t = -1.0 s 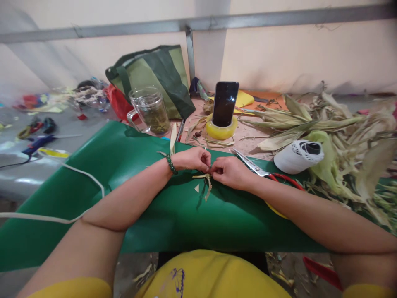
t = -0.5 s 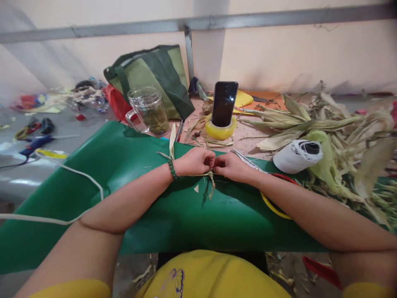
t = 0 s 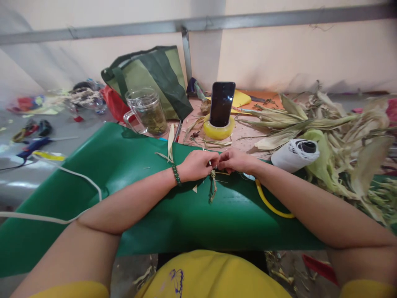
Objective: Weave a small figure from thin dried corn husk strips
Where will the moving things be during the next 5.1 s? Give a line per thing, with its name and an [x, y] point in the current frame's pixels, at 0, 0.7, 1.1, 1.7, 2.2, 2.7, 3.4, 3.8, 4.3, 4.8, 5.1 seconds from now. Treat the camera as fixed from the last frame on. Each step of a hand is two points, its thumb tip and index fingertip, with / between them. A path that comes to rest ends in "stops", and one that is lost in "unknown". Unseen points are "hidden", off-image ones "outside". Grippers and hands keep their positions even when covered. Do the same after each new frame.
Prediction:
left hand: [210, 166]/[213, 168] [211, 164]/[213, 166] [210, 165]/[212, 166] [210, 163]/[216, 162] [207, 165]/[216, 163] [206, 167]/[211, 171] [211, 167]/[213, 167] [211, 168]/[208, 169] [207, 167]/[206, 171] [209, 165]/[202, 170] [207, 167]/[202, 173]
right hand: [218, 168]/[217, 168] [217, 168]/[219, 169] [216, 167]/[219, 170] [215, 167]/[220, 169] [220, 167]/[223, 170] [224, 168]/[227, 171] [222, 160]/[217, 161] [220, 171]/[216, 169] [217, 172]/[218, 174] [215, 173]/[213, 166] [214, 172]/[209, 167]

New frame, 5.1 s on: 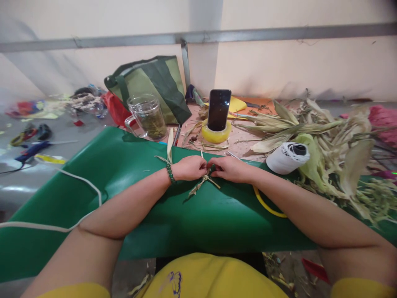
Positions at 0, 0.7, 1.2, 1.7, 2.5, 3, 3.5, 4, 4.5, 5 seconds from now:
small woven corn husk figure with thread: [205, 178] [204, 166] [207, 165] [209, 164] [217, 161] [219, 164] [214, 166] [216, 161] [219, 152] [215, 158]
left hand: [205, 170]/[201, 176] [205, 157]/[204, 162] [213, 154]/[208, 162] [211, 157]/[209, 160] [218, 167]/[212, 173] [206, 164]/[204, 169] [214, 157]/[208, 166] [202, 144]/[195, 154] [193, 148]/[191, 154] [210, 147]/[204, 164]
right hand: [212, 174]/[208, 170] [209, 172]/[211, 170] [209, 161]/[214, 164] [211, 159]/[213, 161] [216, 155]/[220, 157] [221, 158]/[225, 161] [219, 161]/[221, 164] [224, 157]/[223, 161] [219, 146]/[225, 149] [213, 151]/[219, 153]

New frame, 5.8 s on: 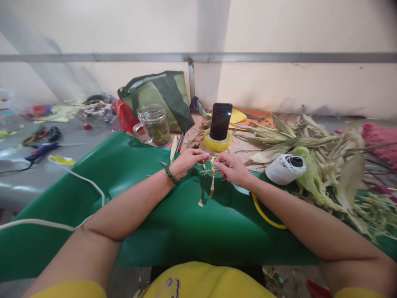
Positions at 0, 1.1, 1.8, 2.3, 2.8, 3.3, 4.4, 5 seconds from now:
small woven corn husk figure with thread: [213, 171] [209, 176] [212, 180] [211, 180] [210, 179] [208, 177] [211, 175] [213, 172]
left hand: [212, 154]/[211, 159] [213, 169]/[213, 171] [216, 176]/[215, 176] [213, 175]/[215, 177] [211, 174]/[214, 177] [213, 171]/[213, 174] [212, 170]/[212, 170] [206, 163]/[210, 159]
right hand: [213, 163]/[217, 165] [214, 170]/[214, 173] [211, 171]/[214, 174] [215, 160]/[211, 171] [217, 167]/[214, 169] [213, 171]/[211, 172] [214, 168]/[217, 172] [216, 167]/[214, 168]

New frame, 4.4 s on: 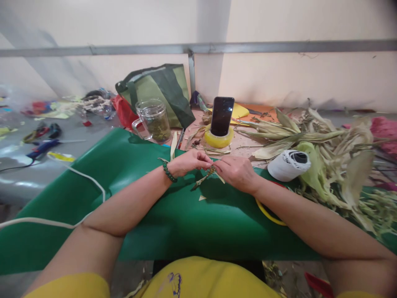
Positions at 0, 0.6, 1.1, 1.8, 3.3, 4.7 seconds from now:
left hand: [213, 167]/[213, 167] [207, 159]/[211, 155] [210, 161]/[214, 158] [214, 160]/[212, 166] [211, 157]/[212, 159] [211, 158]/[212, 161]

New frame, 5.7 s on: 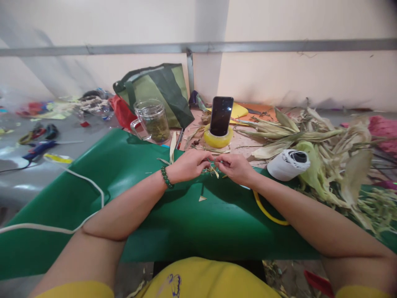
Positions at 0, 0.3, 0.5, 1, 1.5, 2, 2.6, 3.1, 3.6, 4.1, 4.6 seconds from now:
small woven corn husk figure with thread: [212, 169] [212, 169] [212, 169] [214, 169] [227, 173] [225, 173] [213, 170] [219, 159] [234, 158] [243, 151] [243, 144]
left hand: [209, 163]/[213, 164] [207, 162]/[210, 165] [207, 163]/[210, 168] [202, 163]/[204, 169] [214, 164]/[218, 156] [226, 168]/[225, 169] [216, 163]/[210, 167] [216, 149]/[212, 155] [241, 146]/[233, 149] [258, 154]/[249, 151] [249, 145]/[236, 142]
right hand: [217, 163]/[215, 168] [216, 163]/[215, 167] [216, 163]/[215, 168] [231, 156]/[230, 160] [224, 155]/[222, 158] [225, 152]/[223, 155] [229, 148]/[228, 154] [241, 136]/[234, 131] [236, 161]/[231, 160] [241, 155]/[245, 163] [250, 176]/[232, 162]

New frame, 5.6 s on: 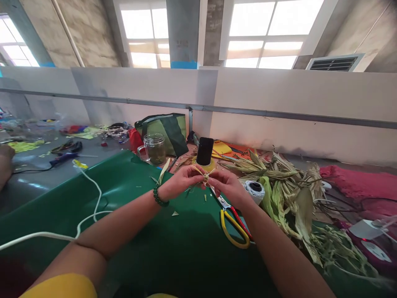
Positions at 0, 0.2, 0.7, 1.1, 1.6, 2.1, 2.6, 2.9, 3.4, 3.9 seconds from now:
small woven corn husk figure with thread: [206, 178] [208, 178] [205, 190] [204, 186] [205, 187] [205, 187] stops
left hand: [208, 178]/[206, 177] [211, 182]/[212, 175] [206, 194]/[208, 190] [207, 191]/[205, 185] [208, 194]/[206, 186] [208, 193]/[205, 186] [208, 188]/[204, 188] [204, 183]/[201, 187] [199, 179]/[195, 180] [205, 186]/[207, 179]
right hand: [207, 178]/[206, 181] [212, 176]/[215, 182] [213, 181]/[213, 186] [212, 186]/[214, 190] [209, 186]/[209, 192] [209, 185]/[208, 190] [206, 188]/[211, 195] [209, 189]/[211, 194] [211, 187]/[211, 190] [210, 187]/[208, 189]

